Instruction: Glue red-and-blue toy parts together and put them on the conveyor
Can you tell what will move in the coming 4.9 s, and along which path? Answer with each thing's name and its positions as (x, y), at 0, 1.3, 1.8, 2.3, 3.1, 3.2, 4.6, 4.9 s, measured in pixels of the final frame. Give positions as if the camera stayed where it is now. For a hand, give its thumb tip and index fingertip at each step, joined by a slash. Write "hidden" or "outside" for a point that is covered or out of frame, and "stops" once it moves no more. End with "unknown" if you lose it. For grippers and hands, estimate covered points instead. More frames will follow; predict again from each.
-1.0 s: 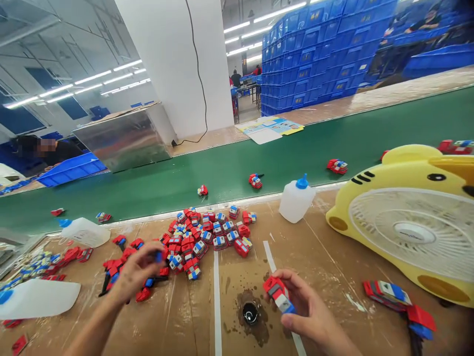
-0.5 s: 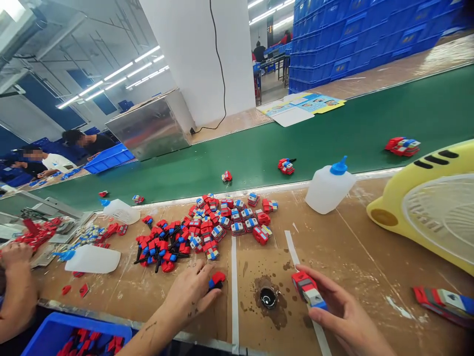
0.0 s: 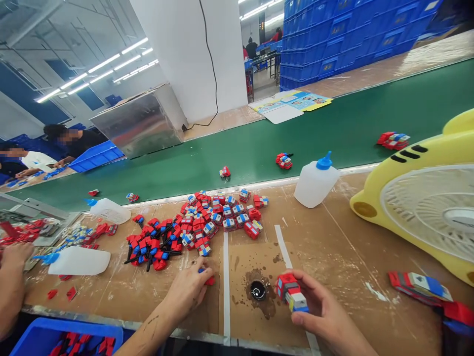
red-and-blue toy arm with black gun: (207, 276) hidden hidden (382, 236) stops
red-and-blue toy arm with black gun: hidden (128, 222) (130, 215) (191, 293) (255, 311) (256, 309) (241, 165) (247, 170)
left hand: (201, 284)/(210, 279) (179, 203)/(179, 201) (137, 203)/(137, 205) (183, 302)/(193, 290) (262, 313)/(266, 311) (258, 311)/(268, 312) (244, 166)/(241, 164) (245, 169)/(242, 165)

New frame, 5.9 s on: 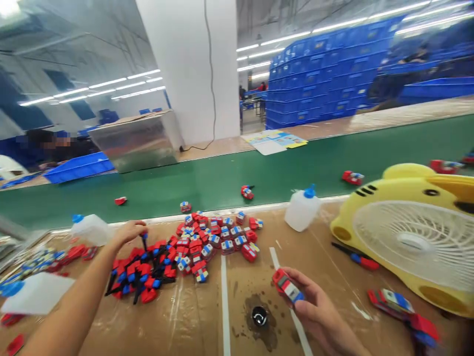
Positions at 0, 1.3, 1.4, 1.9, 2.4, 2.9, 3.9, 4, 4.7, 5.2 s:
red-and-blue toy robot torso: (287, 287) (320, 307) (315, 310) (286, 287) (260, 190) (306, 182) stops
red-and-blue toy arm with black gun: (144, 236) (286, 323) (282, 308) (269, 273) (255, 181) (301, 180) stops
red-and-blue toy robot torso: (185, 207) (185, 207) (185, 207) (185, 207) (185, 207) (185, 207) (277, 261) (291, 276) (290, 316) (293, 312)
red-and-blue toy arm with black gun: hidden hidden hidden hidden hidden hidden (160, 238) (155, 236) (188, 333) (191, 353)
left hand: (153, 221)/(147, 226) (266, 332)/(273, 336) (262, 325)/(273, 315) (260, 298)/(261, 278) (262, 197)/(254, 184) (243, 188)/(238, 176) (166, 243)/(164, 241) (164, 242)/(165, 240) (186, 339)/(195, 313) outside/(202, 338)
right hand: (299, 298)/(283, 268) (315, 337)/(300, 299) (304, 339)/(293, 296) (274, 313)/(268, 283) (267, 234)/(273, 214) (234, 202)/(232, 203) (269, 268)/(266, 253) (284, 282)/(278, 267) (308, 339)/(284, 295) (305, 335)/(288, 295)

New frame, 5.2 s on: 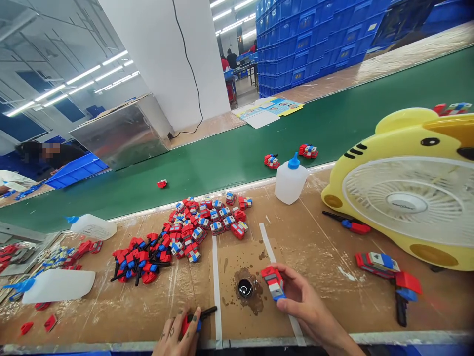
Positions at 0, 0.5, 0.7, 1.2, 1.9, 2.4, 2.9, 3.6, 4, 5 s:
red-and-blue toy robot torso: (273, 283) (281, 277) (285, 281) (257, 277) (242, 199) (253, 183) (260, 172) stops
red-and-blue toy arm with black gun: (195, 320) (242, 312) (242, 311) (231, 278) (232, 191) (246, 176) (262, 166) stops
red-and-blue toy robot torso: (162, 184) (162, 184) (162, 184) (162, 184) (162, 184) (162, 184) (177, 179) (174, 215) (262, 261) (303, 273)
red-and-blue toy arm with black gun: hidden hidden hidden hidden hidden hidden hidden (113, 254) (132, 283) (245, 303)
left hand: (188, 327)/(199, 310) (236, 308)/(251, 306) (250, 309)/(256, 304) (232, 279)/(232, 262) (247, 197)/(235, 180) (240, 178)/(235, 164) (114, 251)/(126, 239) (129, 247)/(118, 254) (134, 282)/(133, 280) (245, 304)/(252, 303)
right hand: (281, 303)/(270, 268) (293, 286)/(279, 260) (299, 293)/(285, 264) (257, 287)/(259, 257) (244, 241)/(253, 211) (230, 198)/(229, 196) (185, 182)/(186, 178) (205, 226)/(200, 207) (263, 263)/(270, 251) (304, 269)/(301, 255)

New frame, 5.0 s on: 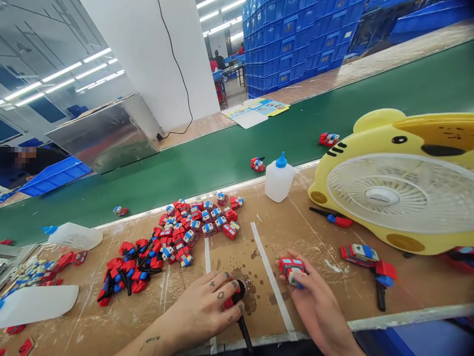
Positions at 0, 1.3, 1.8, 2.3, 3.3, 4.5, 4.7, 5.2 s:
red-and-blue toy robot torso: (292, 270) (213, 246) (244, 202) (273, 160) stops
red-and-blue toy arm with black gun: (236, 306) (209, 239) (208, 157) (277, 155) stops
red-and-blue toy robot torso: (120, 211) (120, 211) (120, 211) (120, 211) hidden (291, 272) (285, 271) (259, 276)
red-and-blue toy arm with black gun: hidden hidden hidden hidden (37, 342) (249, 300) (250, 299) (231, 273)
left hand: (238, 306)/(244, 304) (238, 268)/(211, 236) (228, 174)/(225, 168) (183, 202)/(184, 186) (75, 330)/(79, 331) (242, 307)/(249, 304) (238, 305)/(249, 304) (230, 289)/(231, 268)
right hand: (293, 265)/(291, 252) (233, 262)/(224, 246) (246, 240)/(243, 227) unknown

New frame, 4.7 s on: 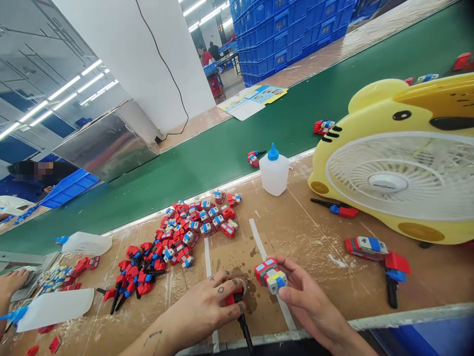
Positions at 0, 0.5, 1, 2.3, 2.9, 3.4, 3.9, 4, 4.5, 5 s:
red-and-blue toy robot torso: (270, 275) (247, 279) (213, 252) (187, 183) stops
red-and-blue toy arm with black gun: (237, 305) (214, 280) (195, 239) (188, 178) stops
red-and-blue toy robot torso: (234, 200) (234, 200) (234, 200) hidden hidden hidden (280, 261) (281, 258) (285, 266) (257, 276)
red-and-blue toy arm with black gun: hidden hidden hidden hidden (114, 305) (107, 310) (135, 301) (180, 302) (243, 308) (229, 273)
left hand: (234, 307)/(245, 306) (222, 292)/(224, 270) (228, 259)/(211, 229) (129, 240)/(129, 236) (109, 313)/(116, 298) (101, 327)/(115, 309) (131, 309)/(133, 294) (163, 310)/(172, 296) (235, 312)/(244, 308) (219, 282)/(219, 258)
right hand: (281, 289)/(271, 258) (251, 300)/(252, 262) (227, 260)/(219, 242) unknown

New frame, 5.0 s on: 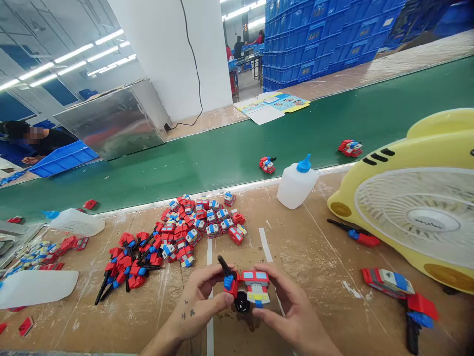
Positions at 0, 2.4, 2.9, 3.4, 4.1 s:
red-and-blue toy robot torso: (256, 287) (262, 166) stops
red-and-blue toy arm with black gun: (229, 280) (263, 160) stops
red-and-blue toy robot torso: (237, 234) hidden (259, 271) (278, 289) (285, 290)
red-and-blue toy arm with black gun: hidden (97, 289) (94, 292) (79, 291) (246, 328)
left hand: (231, 295)/(231, 266) (86, 301)/(103, 283) (100, 286)/(102, 289) (88, 294)/(88, 285) (244, 328)/(251, 325)

